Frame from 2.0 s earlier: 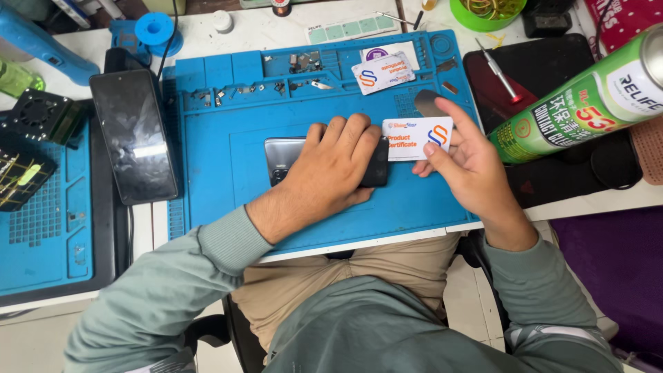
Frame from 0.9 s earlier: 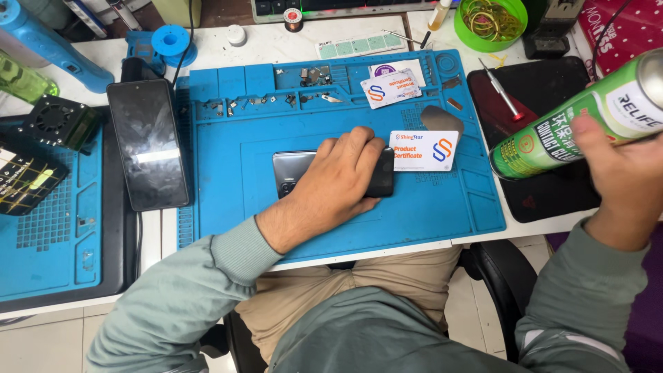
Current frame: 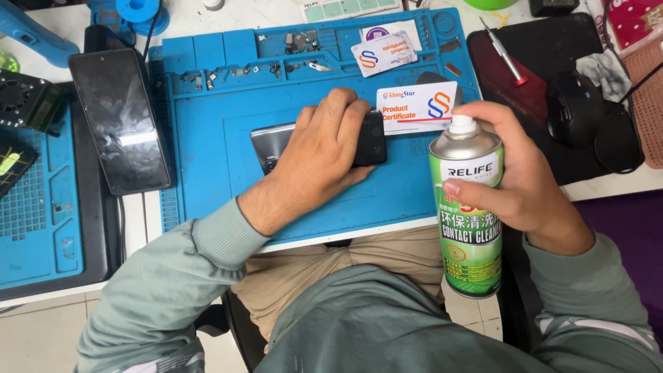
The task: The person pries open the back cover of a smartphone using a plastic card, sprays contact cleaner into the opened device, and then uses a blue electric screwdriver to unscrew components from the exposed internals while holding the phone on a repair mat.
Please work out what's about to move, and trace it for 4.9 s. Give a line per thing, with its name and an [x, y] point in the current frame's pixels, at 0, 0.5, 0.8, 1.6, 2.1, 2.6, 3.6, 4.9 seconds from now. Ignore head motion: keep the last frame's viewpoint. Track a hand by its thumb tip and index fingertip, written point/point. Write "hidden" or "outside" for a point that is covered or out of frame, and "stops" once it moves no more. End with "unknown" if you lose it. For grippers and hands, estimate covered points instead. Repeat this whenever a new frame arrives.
dark smartphone with glossy back cover: [319, 145] [319, 146] [316, 144] [304, 147] [306, 148] [305, 148] [321, 159] [323, 159]
white ShingStar plastic card: [416, 109] [416, 109] [413, 110] [397, 130] [399, 126] [399, 130] [426, 153] [432, 152]
green contact cleaner spray can: [468, 207] [465, 204] [558, 138] [481, 65] stops
left hand: [368, 175]/[369, 105] [366, 176]/[368, 106] [360, 176]/[364, 107] [342, 185]/[348, 118] [346, 184]/[352, 117] [347, 183]/[354, 117] [358, 200]/[373, 136] [364, 196]/[372, 134]
right hand: [450, 188]/[457, 117] [445, 185]/[451, 112] [537, 141]/[599, 54] [442, 110]/[556, 18] [548, 104]/[593, 70] [545, 117]/[563, 94] [545, 119]/[563, 100] [413, 171]/[407, 148]

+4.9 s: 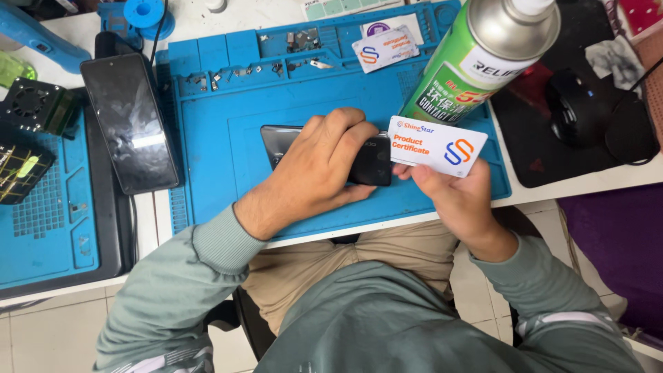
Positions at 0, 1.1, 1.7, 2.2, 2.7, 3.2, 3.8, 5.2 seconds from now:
dark smartphone with glossy back cover: [326, 155] [327, 148] [329, 131] [325, 123] [329, 125] [329, 125] [326, 124] [327, 113]
white ShingStar plastic card: [436, 146] [434, 148] [429, 142] [417, 140] [413, 133] [407, 137] [403, 133] [382, 74]
green contact cleaner spray can: [471, 67] [471, 67] [471, 67] [471, 67] [471, 67] [471, 67] [471, 67] [465, 174]
left hand: [369, 192]/[374, 129] [372, 181]/[367, 112] [372, 150]/[339, 88] [377, 140]/[309, 89] [375, 135]/[316, 99] [369, 137]/[312, 96] [364, 142]/[308, 91] [352, 111]/[312, 66]
right hand: [417, 166]/[411, 143] [404, 156]/[406, 140] [392, 136]/[400, 133] [378, 130]/[389, 131] [373, 127]/[386, 130] [369, 131]/[386, 137] [365, 143]/[372, 130] [451, 173]/[495, 79]

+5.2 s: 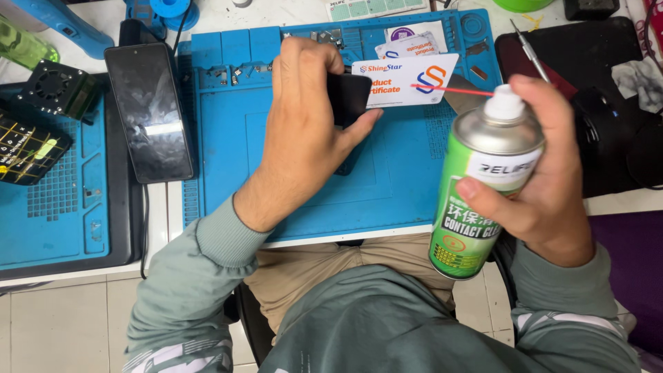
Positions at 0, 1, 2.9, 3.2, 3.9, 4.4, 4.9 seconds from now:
dark smartphone with glossy back cover: [345, 116] [346, 117] [353, 131] [356, 133] [356, 139] [352, 147] [349, 151]
white ShingStar plastic card: [404, 81] [408, 81] [389, 61] [401, 65] [408, 84] [404, 109] [404, 133]
green contact cleaner spray can: [482, 189] [463, 183] hidden [568, 39] stops
left hand: [370, 115]/[335, 68] [372, 117]/[335, 68] [385, 117]/[320, 68] [354, 89]/[330, 74] [362, 83]/[320, 89] [347, 87]/[311, 100] [331, 94]/[309, 103]
right hand: [466, 185]/[520, 94] [443, 171]/[473, 77] unknown

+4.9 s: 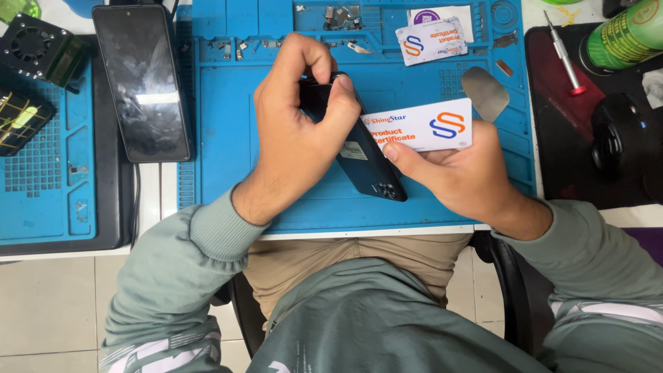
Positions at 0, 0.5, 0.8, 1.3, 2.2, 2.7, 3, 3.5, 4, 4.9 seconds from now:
dark smartphone with glossy back cover: [358, 143] [354, 144] [354, 145] [354, 146] [357, 148] [352, 133] [356, 125] [354, 127] [354, 125] [350, 123]
white ShingStar plastic card: [417, 127] [426, 155] [433, 168] [443, 185] [448, 188] [456, 159] [446, 150] [445, 172] [448, 188] [451, 181]
left hand: [344, 79]/[320, 87] [336, 84]/[314, 93] [336, 85]/[315, 92] [332, 87]/[317, 90] [345, 84]/[321, 104] [337, 67]/[311, 92] [337, 60]/[313, 85] [338, 65]/[312, 90] [328, 62]/[304, 92] [314, 52]/[293, 84]
right hand: [396, 152]/[393, 122] [403, 174]/[401, 153] [403, 179]/[403, 167] [408, 187]/[412, 184] [414, 192]/[423, 180] [421, 172]/[422, 160] [414, 158]/[422, 145] [415, 164]/[420, 159] [418, 171]/[425, 166] [419, 167]/[426, 164]

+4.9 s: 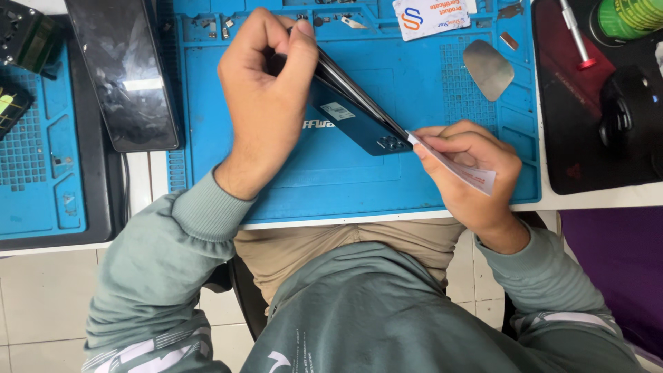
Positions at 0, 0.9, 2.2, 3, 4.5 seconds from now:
dark smartphone with glossy back cover: [347, 105] [341, 110] [365, 114] [363, 109] [372, 113]
white ShingStar plastic card: [452, 163] [445, 98] [482, 115] [478, 125] [502, 122]
left hand: [307, 28]/[285, 64] [297, 45]/[284, 72] [318, 65]/[305, 78] [355, 85]/[318, 44] [401, 161]/[426, 89]
right hand: [419, 149]/[426, 146] [611, 112]/[632, 89] [444, 132]/[450, 116] [437, 133]/[446, 117] [454, 114]/[464, 122]

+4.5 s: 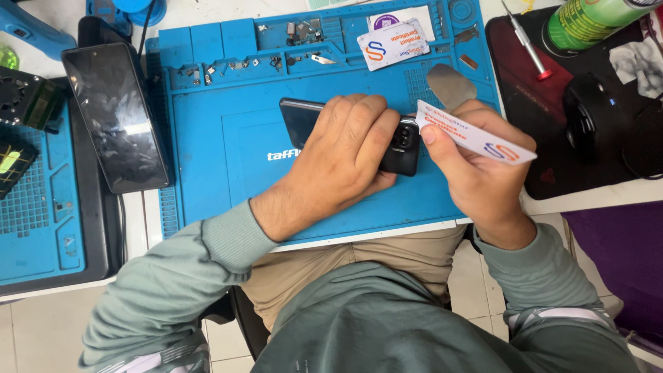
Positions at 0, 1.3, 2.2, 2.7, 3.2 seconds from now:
white ShingStar plastic card: [473, 135] [486, 122] [437, 57] [433, 59] [438, 73]
green contact cleaner spray can: [596, 21] [596, 21] [596, 21] [606, 73] [615, 118]
left hand: [385, 180]/[395, 112] [391, 175]/[399, 115] [388, 162]/[365, 84] [382, 163]/[362, 85] [385, 165]/[366, 91]
right hand: [428, 131]/[438, 137] [440, 126]/[448, 108] [603, 74]/outside unknown

